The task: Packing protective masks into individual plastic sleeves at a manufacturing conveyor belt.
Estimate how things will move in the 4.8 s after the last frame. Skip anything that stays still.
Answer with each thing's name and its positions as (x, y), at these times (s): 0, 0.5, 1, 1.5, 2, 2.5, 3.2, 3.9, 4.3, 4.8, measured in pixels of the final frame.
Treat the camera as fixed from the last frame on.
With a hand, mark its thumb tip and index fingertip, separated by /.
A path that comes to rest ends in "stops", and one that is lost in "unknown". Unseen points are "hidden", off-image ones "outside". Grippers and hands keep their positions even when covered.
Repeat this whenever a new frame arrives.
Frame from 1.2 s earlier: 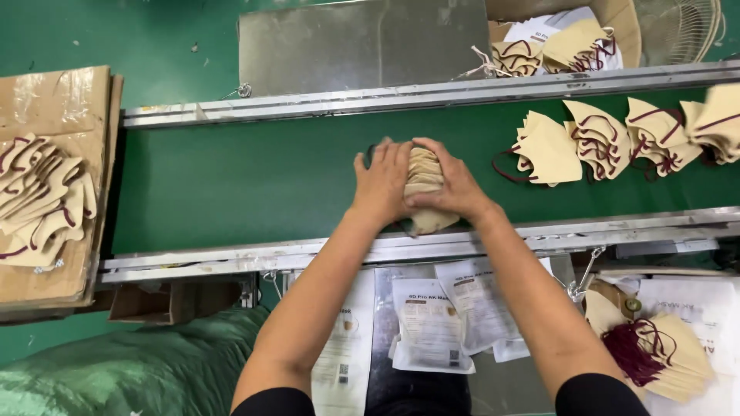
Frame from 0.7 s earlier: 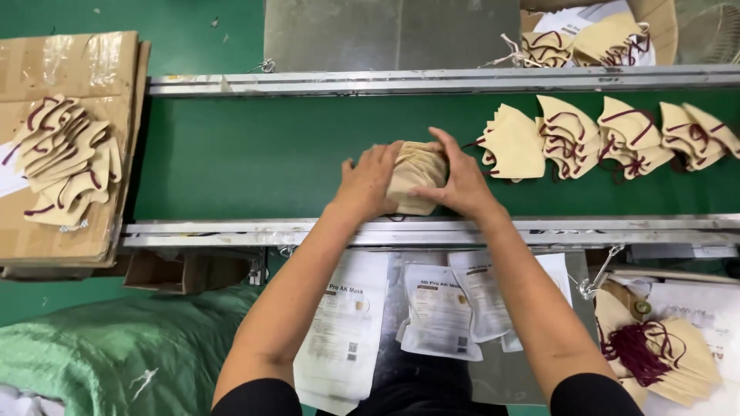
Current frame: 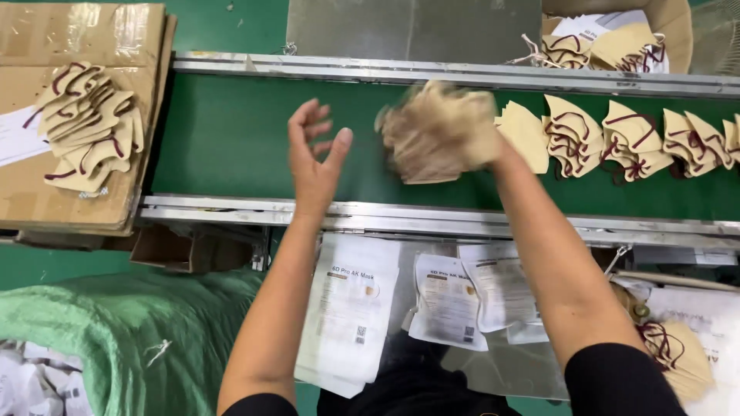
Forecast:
thick stack of beige masks: (445, 133) (421, 144) (421, 178) (445, 201) (437, 283) (460, 273) (438, 291) (456, 340) hidden hidden
white printed plastic sleeve: (349, 309) (349, 309) (349, 309) (349, 309) (418, 350) (424, 372) (427, 385) (443, 407) (452, 396) (452, 389)
left hand: (363, 154)/(327, 112) (317, 106)/(328, 85) (413, 206)/(419, 147) (353, 249)/(344, 239) (398, 323)/(407, 311) (414, 349)/(409, 337) (437, 350)/(438, 343) (442, 363)/(427, 325) (467, 362)/(454, 337) (443, 340)/(437, 335)
right hand: (430, 143)/(428, 127) (411, 152)/(418, 134) (405, 200)/(424, 151) (450, 202)/(454, 175) (432, 306)/(438, 260) (453, 298)/(457, 267) (444, 318)/(439, 287) (478, 368)/(462, 347) (481, 363)/(462, 344) (455, 350)/(452, 327)

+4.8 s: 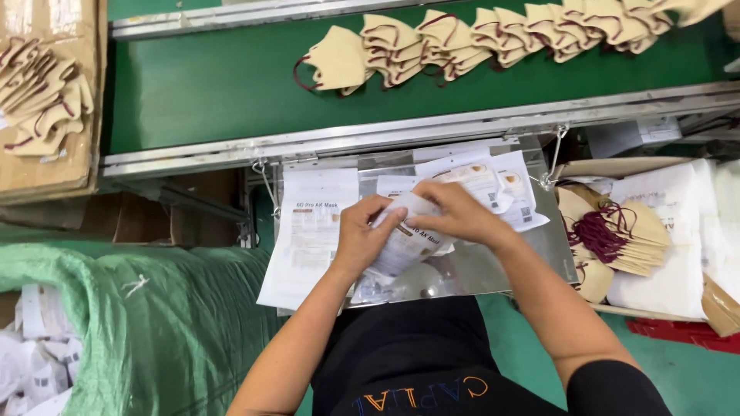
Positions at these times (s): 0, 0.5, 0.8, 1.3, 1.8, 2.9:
white printed plastic sleeve: (407, 239) (397, 229) (450, 199) stops
bunch of beige masks: (338, 60) (338, 60) (325, 51) (344, 68) (358, 74) (372, 42)
bunch of beige masks: (392, 50) (392, 50) (392, 50) (381, 47) (369, 111) (381, 79)
bunch of beige masks: (450, 44) (450, 44) (450, 44) (450, 44) (433, 51) (386, 80)
left hand: (401, 214)/(396, 212) (389, 191)/(386, 196) (321, 77)/(320, 72) (342, 83)/(324, 78) (358, 95)/(336, 77) (375, 87)/(366, 62)
right hand: (413, 221)/(409, 206) (433, 235)/(431, 231) (473, 161)/(482, 135) (388, 70)/(387, 63) (408, 92)/(422, 66) (399, 103)/(400, 66)

